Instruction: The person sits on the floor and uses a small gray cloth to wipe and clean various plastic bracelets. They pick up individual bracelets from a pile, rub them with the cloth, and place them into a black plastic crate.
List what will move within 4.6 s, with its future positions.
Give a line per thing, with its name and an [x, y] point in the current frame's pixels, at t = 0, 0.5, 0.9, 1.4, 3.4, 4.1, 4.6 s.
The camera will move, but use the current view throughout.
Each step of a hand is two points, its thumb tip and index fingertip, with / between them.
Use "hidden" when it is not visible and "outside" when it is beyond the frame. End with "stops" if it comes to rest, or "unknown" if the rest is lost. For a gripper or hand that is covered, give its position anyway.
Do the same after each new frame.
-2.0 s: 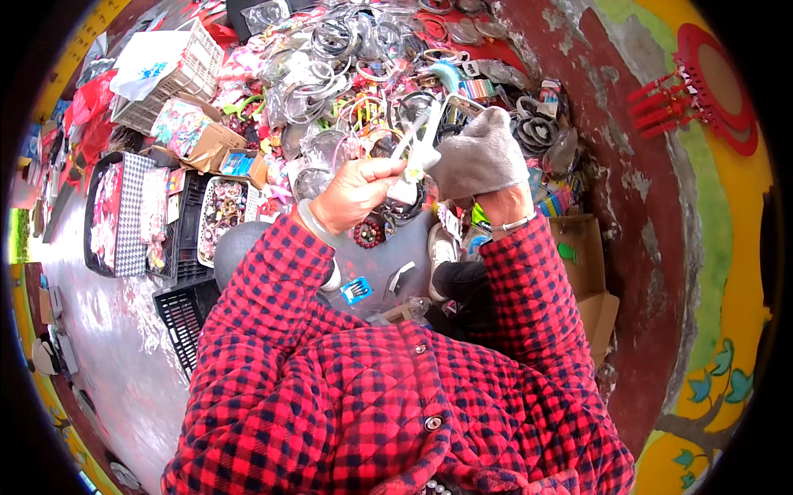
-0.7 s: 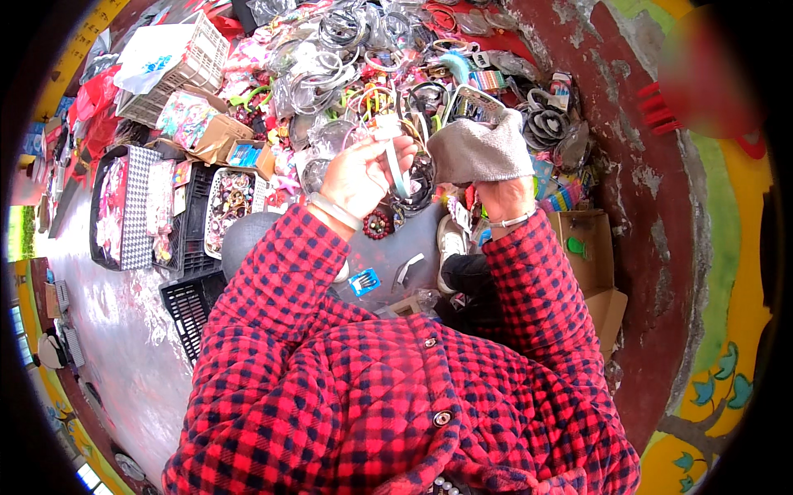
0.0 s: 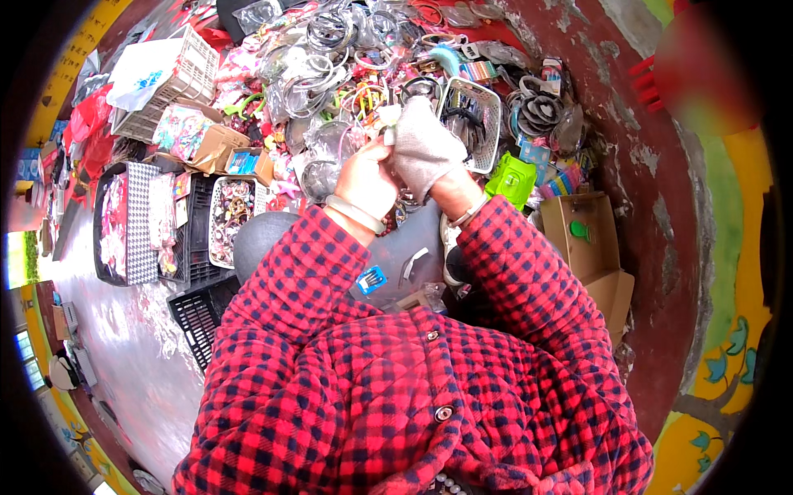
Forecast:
gray cloth: [424, 146] [421, 155] [434, 156] [425, 149] [282, 149] [304, 145] [306, 154]
pale headband with white bow: [388, 124] [385, 128] [398, 132] [385, 120] hidden hidden [264, 133]
small white and black brush: [414, 262] [414, 262] [414, 262] [414, 262] [396, 245] [459, 109] [477, 143]
left hand: [388, 137]/[401, 123] [384, 135]/[397, 125] [401, 138]/[411, 134] [381, 123]/[394, 117] [249, 143]/[256, 126] [269, 125]/[283, 113] [269, 137]/[279, 125]
right hand: [387, 156]/[391, 148] [401, 146]/[391, 138] [398, 154]/[392, 152] [393, 164]/[399, 149] [408, 252]/[407, 249] [467, 129]/[465, 127] [474, 156]/[476, 162]

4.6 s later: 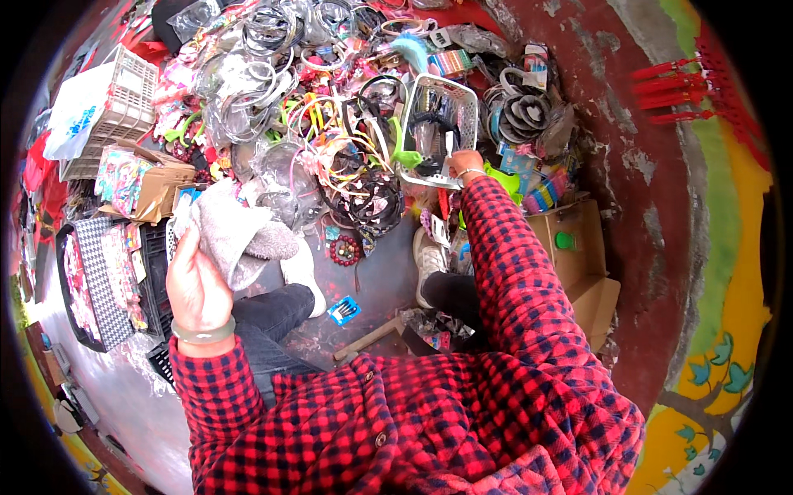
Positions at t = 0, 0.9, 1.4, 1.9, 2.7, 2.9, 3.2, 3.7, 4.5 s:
gray cloth: [242, 233] [256, 234] [263, 212] [224, 222] [256, 252] [249, 265] [249, 258] [288, 243] [263, 237]
pale headband with white bow: [186, 218] [201, 213] [198, 219] [195, 228] [213, 232] [204, 241] [182, 263] [234, 224] [187, 237]
left hand: [192, 225]/[202, 199] [206, 224]/[218, 199] [223, 207]/[245, 174] [205, 233]/[211, 204] [220, 233]/[245, 213] [188, 235]/[220, 214] [167, 251]/[199, 252] [231, 210]/[261, 235] [165, 236]/[186, 282]
right hand: [446, 163]/[448, 168] [435, 164]/[435, 165] [428, 98]/[420, 100] [237, 245]/[226, 193] [252, 270]/[253, 260] [250, 280]/[246, 269] [256, 281]/[249, 265] [285, 243]/[266, 216] [291, 239]/[268, 227]

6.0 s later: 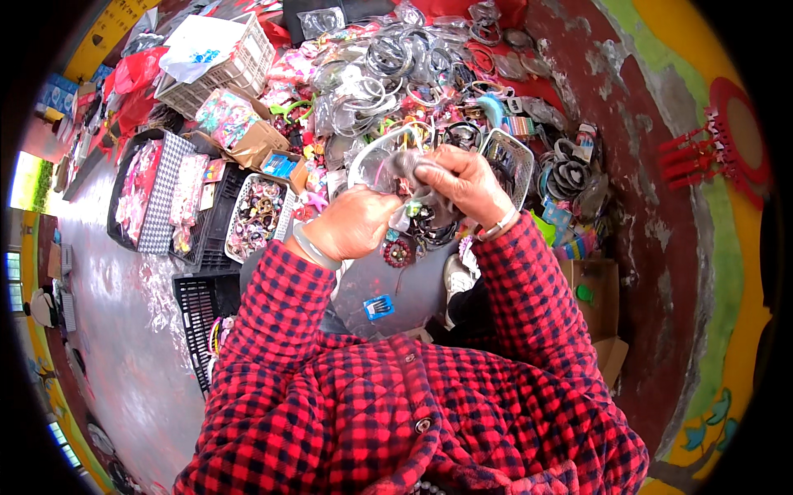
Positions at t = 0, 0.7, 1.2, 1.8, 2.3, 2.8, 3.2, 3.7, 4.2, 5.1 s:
gray cloth: [406, 173] [470, 157] [471, 160] [412, 183] [426, 199] [421, 191] [418, 169] [410, 186] [419, 172] [381, 187]
pale headband with white bow: [382, 155] [388, 161] [363, 149] [392, 183] [396, 187] [395, 186] [387, 173] [395, 180] [384, 172] [379, 130]
left hand: [386, 219]/[393, 215] [387, 199]/[391, 189] [317, 146]/[328, 147] [374, 165]/[387, 170] [381, 172]/[393, 174] [378, 168]/[391, 182] [355, 157]/[369, 171] [377, 168]/[390, 184] [350, 159]/[362, 170] [363, 152]/[379, 144]
right hand: [422, 175]/[419, 169] [490, 125]/[477, 120] [497, 123]/[485, 117] [407, 173]/[406, 150] [412, 174]/[405, 154] [418, 169]/[425, 164] [428, 157]/[429, 150] [417, 166]/[422, 163] [426, 158]/[429, 155] [382, 192]/[383, 174]

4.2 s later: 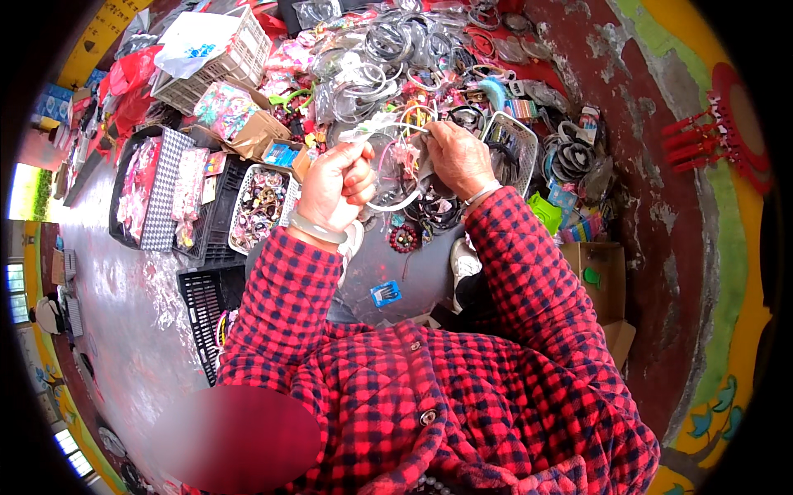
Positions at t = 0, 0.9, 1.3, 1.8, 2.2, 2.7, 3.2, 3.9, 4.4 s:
gray cloth: [425, 155] [387, 170] [390, 170] [418, 131] [382, 200] [377, 164] [456, 167] [464, 193] [465, 208]
pale headband with white bow: [389, 155] [383, 113] [374, 106] [376, 111] [368, 115] [350, 135] [208, 195] [197, 352] [202, 330]
left hand: [355, 142]/[368, 153] [368, 135]/[384, 127] [346, 128]/[364, 129] [346, 131]/[363, 139] [326, 124]/[345, 126] [324, 133]/[338, 132] [216, 198]/[228, 193] [206, 363]/[203, 360] [203, 339]/[202, 334]
right hand: [431, 140]/[434, 137] [389, 174]/[389, 157] [412, 161]/[406, 146] [438, 134]/[426, 109] [388, 186]/[370, 170] [392, 167]/[377, 144] [456, 145]/[450, 133] [463, 164]/[462, 153] [463, 180]/[462, 168]

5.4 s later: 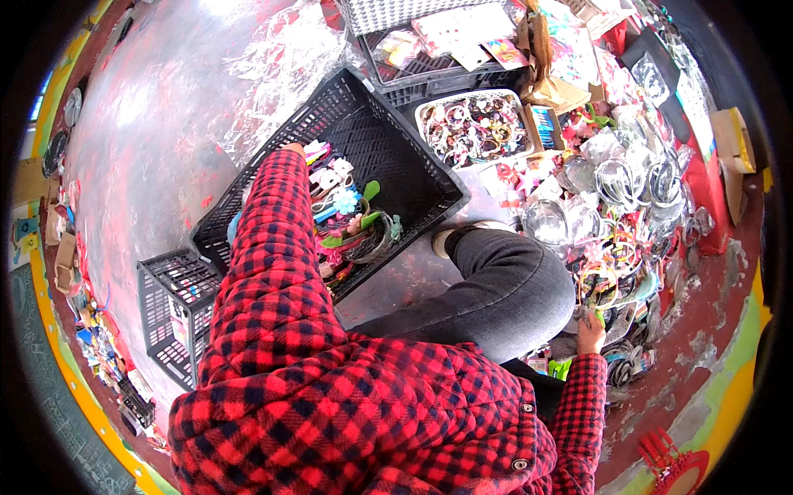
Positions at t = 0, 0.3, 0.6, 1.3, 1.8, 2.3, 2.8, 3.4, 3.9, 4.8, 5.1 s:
gray cloth: [567, 339] [566, 336] [580, 325] [646, 392] [647, 396] [644, 389] [652, 375] [653, 373] [648, 359] [635, 358] [642, 361]
pink flower headband: hidden hidden hidden hidden hidden [595, 269] [667, 324] [679, 351] [648, 352] [626, 356] [633, 364]
left hand: [296, 151]/[293, 149] [292, 146]/[291, 141] [293, 152]/[291, 143] [636, 255]/[636, 246] [607, 284]/[601, 281] [599, 263]/[601, 265] [658, 315]/[656, 317] [679, 329]/[668, 338] [664, 348]/[659, 325] [622, 365]/[614, 360] [627, 364]/[621, 361]
right hand: [581, 320]/[588, 312] [583, 318]/[589, 309] [589, 322]/[592, 312] [659, 415]/[667, 397] [654, 417]/[663, 399] [656, 406]/[662, 389] [660, 390]/[667, 376] [668, 383]/[671, 362] [652, 368]/[657, 350] [639, 366]/[640, 360] [642, 369]/[651, 358]

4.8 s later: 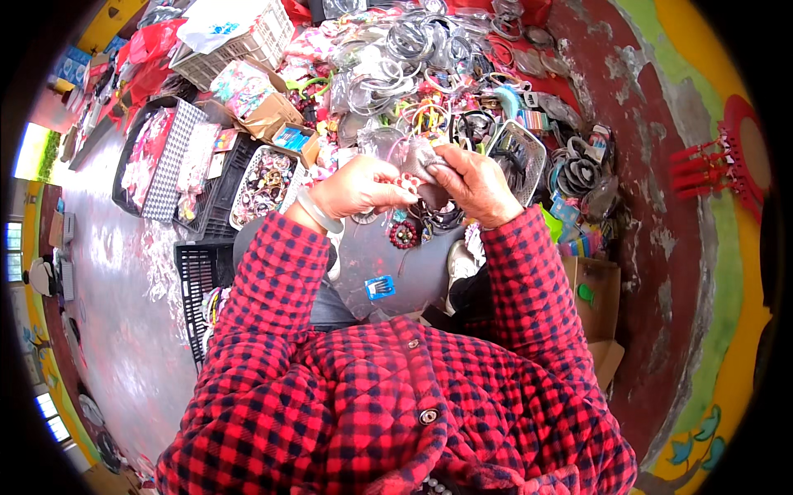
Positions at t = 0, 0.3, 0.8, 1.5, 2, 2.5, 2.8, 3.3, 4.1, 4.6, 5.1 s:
gray cloth: [424, 171] [443, 160] [433, 158] [436, 165] [389, 166] [393, 174] [427, 175] [399, 170] [393, 174] [393, 189] [405, 182]
pink flower headband: [406, 184] [417, 179] [414, 181] [354, 145] [366, 146] [361, 147] [354, 147] [376, 148] [376, 134] [373, 140] [360, 123]
left hand: [410, 194]/[405, 202] [400, 190]/[400, 194] [403, 186]/[408, 189] [330, 124]/[349, 122] [353, 128]/[380, 127] [341, 123]/[361, 123] [327, 121]/[339, 123] [352, 126]/[364, 125] [376, 138]/[394, 146] [335, 117]/[339, 132] [317, 116]/[322, 134]
right hand: [437, 168]/[443, 163] [455, 163]/[453, 145] [439, 160]/[447, 155] [455, 145]/[439, 137] [393, 171]/[388, 176] [400, 179]/[391, 180] [427, 153]/[429, 129] [398, 176]/[401, 169] [398, 178]/[402, 174] [400, 196]/[408, 188] [420, 188]/[422, 182]

